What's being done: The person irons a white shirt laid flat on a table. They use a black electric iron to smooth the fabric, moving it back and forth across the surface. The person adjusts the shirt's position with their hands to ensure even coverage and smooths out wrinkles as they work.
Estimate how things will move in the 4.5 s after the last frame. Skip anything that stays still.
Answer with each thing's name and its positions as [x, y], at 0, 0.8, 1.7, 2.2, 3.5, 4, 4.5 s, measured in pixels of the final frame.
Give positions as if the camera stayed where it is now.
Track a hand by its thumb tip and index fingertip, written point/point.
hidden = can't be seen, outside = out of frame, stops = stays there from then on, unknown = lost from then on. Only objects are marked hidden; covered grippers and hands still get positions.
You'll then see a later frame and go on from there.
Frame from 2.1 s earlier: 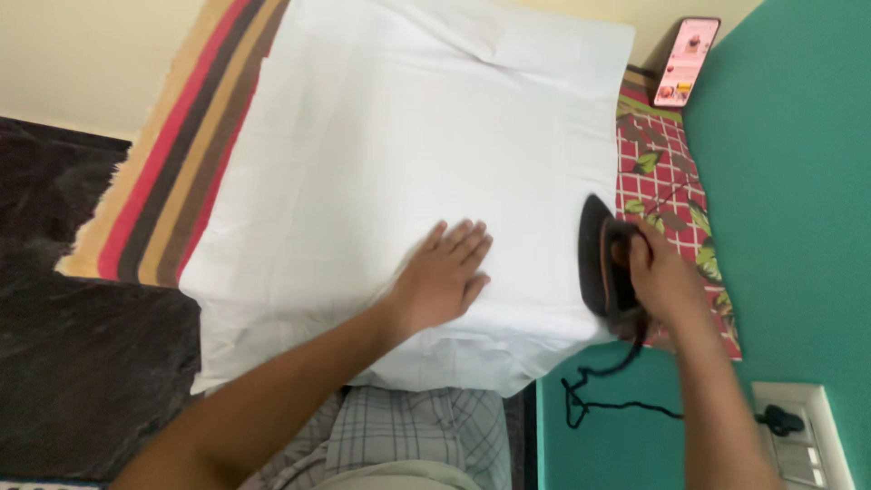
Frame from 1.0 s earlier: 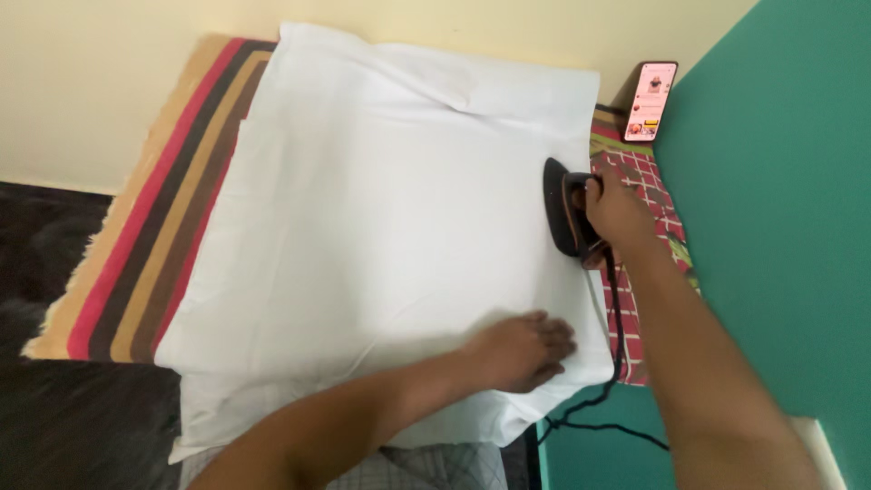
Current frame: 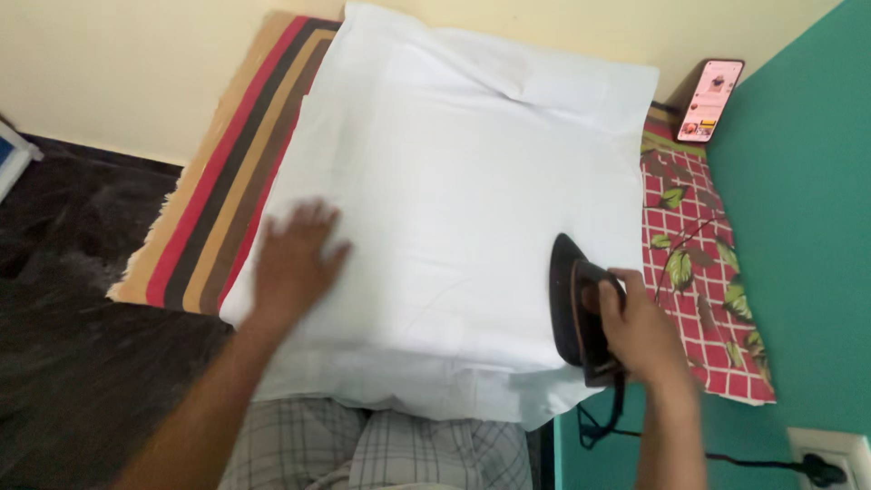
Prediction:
black electric iron: [582, 310] [450, 260] [505, 257] [510, 216] [626, 284] [539, 288] [460, 268]
left hand: [344, 248]/[332, 213] [289, 164]/[269, 165] [273, 191]/[258, 197] [270, 187]/[259, 192] [257, 244]/[246, 246] stops
right hand: [606, 287]/[616, 275] [457, 231]/[460, 211] [524, 226]/[530, 208] [528, 180]/[532, 171] [652, 264]/[656, 246] [556, 275]/[541, 259] [469, 255]/[459, 239]

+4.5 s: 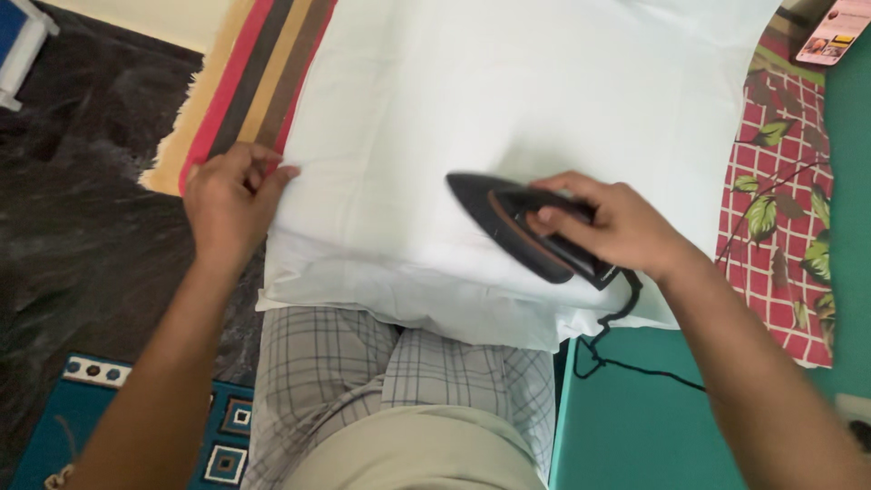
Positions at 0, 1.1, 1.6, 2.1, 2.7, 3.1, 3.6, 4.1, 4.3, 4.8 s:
black electric iron: [528, 229] [390, 182] [381, 186] [377, 183] [331, 171] [344, 188] [584, 226] [488, 174] [434, 155] [356, 121]
left hand: [294, 173]/[272, 167] [269, 169]/[258, 164] [323, 110]/[303, 120] [323, 100]/[311, 105] [221, 180]/[215, 179] [261, 207]/[259, 233] [343, 241]/[346, 223] [325, 120]/[302, 82] [305, 122]/[293, 90] [293, 105]/[285, 97]
right hand: [544, 215]/[531, 192] [390, 168]/[387, 141] [385, 174]/[384, 148] [378, 172]/[382, 146] [327, 154]/[331, 132] [337, 168]/[334, 138] [596, 206]/[600, 177] [513, 146]/[509, 115] [448, 114]/[455, 82] [359, 68]/[373, 42]

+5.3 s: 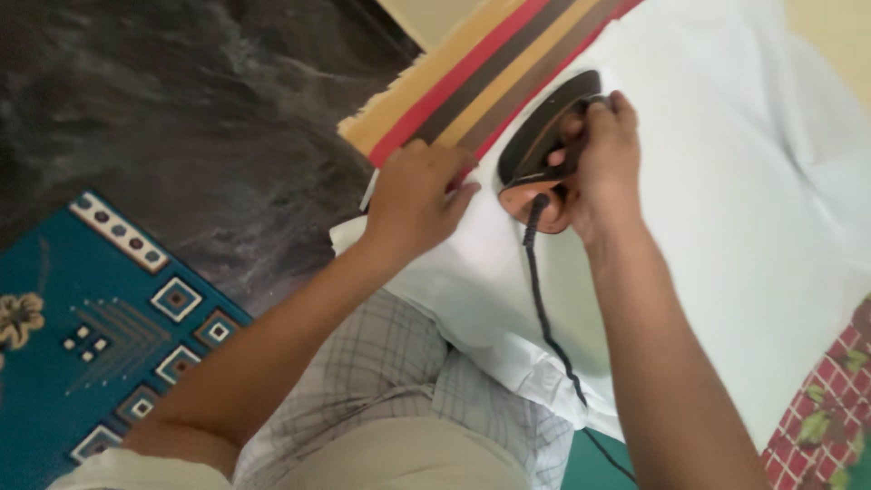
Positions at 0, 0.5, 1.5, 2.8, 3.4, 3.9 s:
black electric iron: [550, 147] [551, 129] [565, 160] [575, 153] [557, 134] [558, 125]
left hand: [473, 190]/[470, 169] [457, 189]/[465, 180] [476, 178]/[474, 159] [512, 131]/[506, 120] [488, 141]/[489, 116] [486, 172]/[482, 151]
right hand: [595, 107]/[607, 87] [596, 86]/[608, 71] [611, 132]/[622, 110] [618, 120]/[623, 95] [602, 97]/[610, 74] [603, 91]/[614, 71]

